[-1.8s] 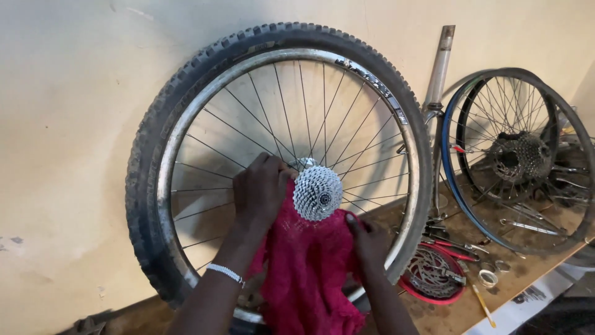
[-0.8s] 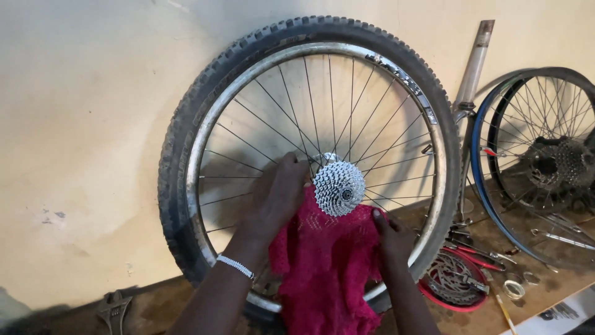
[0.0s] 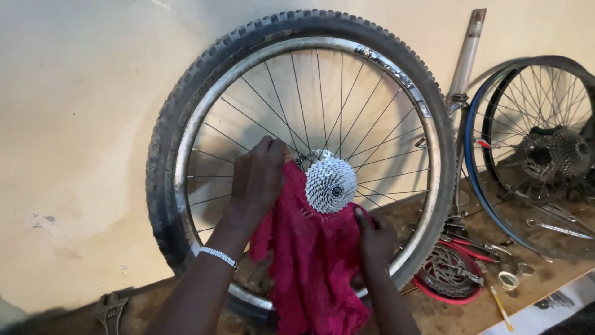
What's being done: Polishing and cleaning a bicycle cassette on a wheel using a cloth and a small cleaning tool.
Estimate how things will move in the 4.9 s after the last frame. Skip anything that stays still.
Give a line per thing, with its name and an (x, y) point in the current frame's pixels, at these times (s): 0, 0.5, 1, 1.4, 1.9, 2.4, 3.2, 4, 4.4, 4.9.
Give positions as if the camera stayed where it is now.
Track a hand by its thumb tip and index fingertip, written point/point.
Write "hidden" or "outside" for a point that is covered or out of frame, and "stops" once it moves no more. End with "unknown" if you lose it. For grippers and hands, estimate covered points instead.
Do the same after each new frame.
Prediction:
red cloth: (311, 256) (313, 253) (316, 257) (322, 256) (319, 257) (325, 255) (323, 255) (329, 264) (334, 279) (322, 262)
left hand: (287, 157)/(282, 156) (277, 153)/(284, 146) (290, 153)/(283, 153) (291, 152)/(285, 153) (289, 152)/(279, 153) (299, 157)/(294, 155) (301, 169)/(295, 164) (283, 214)/(279, 207) (342, 239)/(326, 224) (329, 263)/(329, 255)
right hand: (357, 208)/(360, 217) (354, 207)/(356, 217) (351, 207)/(365, 214) (355, 211)/(366, 217) (354, 211)/(366, 218) (365, 206)/(375, 217) (373, 212)/(379, 223) (368, 231)/(367, 240) (353, 265)/(361, 278) (348, 271)/(343, 276)

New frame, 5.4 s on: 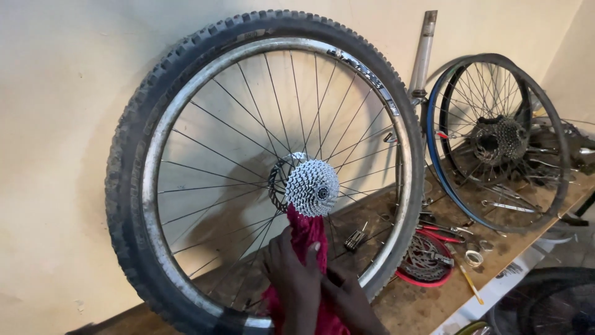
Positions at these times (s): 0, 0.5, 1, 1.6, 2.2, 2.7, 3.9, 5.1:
red cloth: (311, 261) (304, 260) (320, 269) (321, 274) (322, 295) (314, 314) (323, 306) (301, 290)
left hand: (317, 245)/(292, 229) (294, 282)/(299, 278) (320, 238)/(312, 234) (306, 222)/(305, 226) (309, 242)/(312, 230) (306, 237)/(308, 243) (310, 243)/(312, 237) (293, 195)/(292, 195)
right hand: (315, 273)/(309, 276) (301, 244)/(312, 230) (319, 246)/(312, 250) (322, 225)/(316, 226) (334, 220)/(334, 233) (323, 277)/(320, 287) (323, 241)/(318, 240) (334, 204)/(342, 207)

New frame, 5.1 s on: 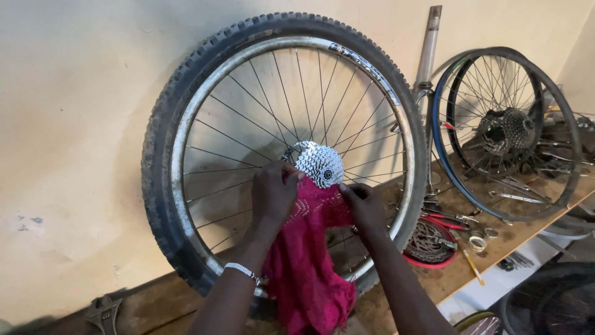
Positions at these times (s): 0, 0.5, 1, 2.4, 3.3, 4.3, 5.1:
red cloth: (307, 256) (312, 248) (306, 252) (307, 257) (306, 249) (306, 252) (308, 241)
left hand: (300, 172)/(298, 173) (304, 171)/(300, 173) (289, 163)/(283, 164) (297, 178)/(291, 181) (293, 161)/(287, 164) (295, 158)/(291, 162) (300, 154)/(293, 158)
right hand: (337, 183)/(345, 187) (345, 180)/(350, 185) (338, 183)/(341, 188) (344, 193)/(344, 202) (343, 184)/(345, 189) (351, 179)/(355, 186) (359, 180)/(361, 186)

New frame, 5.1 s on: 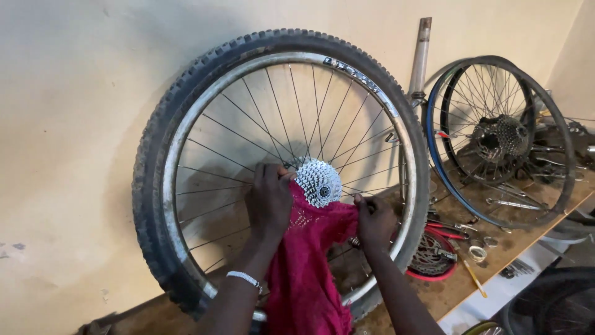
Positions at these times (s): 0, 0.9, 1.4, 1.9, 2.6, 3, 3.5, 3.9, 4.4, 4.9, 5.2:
red cloth: (305, 262) (309, 284) (304, 281) (306, 281) (299, 280) (308, 289) (308, 298) (311, 301) (324, 316) (305, 287) (321, 307)
left hand: (294, 174)/(287, 177) (303, 210)/(293, 210) (292, 168)/(291, 151) (281, 195)/(282, 193) (318, 199)/(338, 177) (320, 192)/(334, 182) (320, 197)/(330, 183) (325, 203)/(328, 186) (322, 214)/(317, 203) (364, 196)/(359, 181) (361, 191)/(329, 157)
right hand: (355, 196)/(357, 201) (333, 229)/(332, 224) (340, 223)/(336, 220) (328, 230)/(335, 223) (332, 222)/(332, 223) (334, 227)/(328, 224) (322, 220)/(319, 227) (325, 222)/(316, 220) (330, 213)/(313, 215) (342, 211)/(313, 209) (336, 202)/(311, 199)

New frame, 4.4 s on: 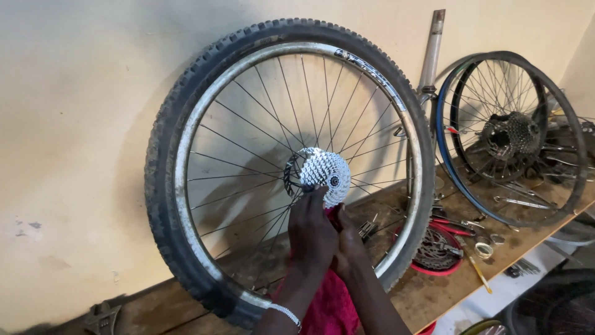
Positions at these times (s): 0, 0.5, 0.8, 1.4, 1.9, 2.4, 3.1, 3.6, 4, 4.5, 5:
red cloth: (330, 302) (312, 273) (328, 292) (323, 298) (316, 283) (325, 300) (317, 292) (333, 299) (337, 308) (334, 287) (315, 273)
left hand: (332, 201)/(328, 190) (374, 185)/(369, 170) (373, 179)/(341, 145) (360, 179)/(342, 148) (363, 154)/(357, 134) (359, 172)/(337, 146) (356, 172)/(337, 148) (341, 208)/(307, 179) (331, 226)/(314, 207) (331, 230)/(317, 218) (320, 203)/(315, 202)
right hand: (338, 203)/(322, 205) (351, 201)/(322, 198) (346, 191)/(321, 188) (338, 202)/(331, 208) (341, 204)/(326, 211) (337, 203)/(325, 211) (341, 203)/(326, 210) (340, 201)/(324, 208) (340, 202)/(326, 205) (332, 208)/(321, 231) (332, 203)/(334, 208)

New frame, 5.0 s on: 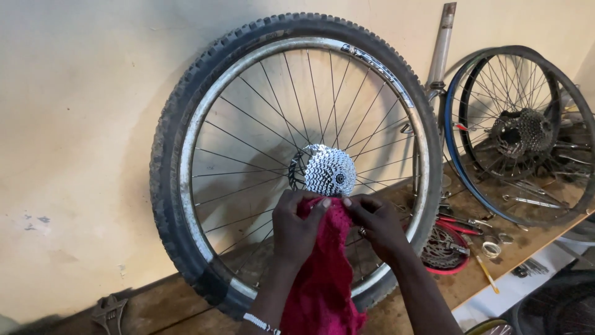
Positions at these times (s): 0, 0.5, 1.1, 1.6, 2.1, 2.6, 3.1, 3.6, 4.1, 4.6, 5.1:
red cloth: (321, 270) (320, 265) (323, 266) (323, 267) (326, 268) (329, 269) (330, 266) (327, 262) (327, 261) (334, 261) (327, 261)
left hand: (326, 199)/(321, 198) (318, 188)/(317, 186) (326, 181)/(323, 181) (325, 182)/(322, 182) (326, 178)/(323, 181) (331, 188)/(326, 190) (324, 192)/(322, 190) (318, 186)/(316, 186) (313, 188)/(311, 188) (322, 191)/(320, 192) (313, 183)/(312, 185)
right hand: (338, 200)/(340, 204) (341, 184)/(346, 188) (349, 184)/(356, 187) (349, 182)/(356, 185) (351, 182)/(358, 186) (358, 182)/(362, 186) (352, 182)/(356, 185) (349, 181)/(355, 181) (347, 180)/(351, 180) (352, 174)/(358, 173) (348, 180)/(356, 179)

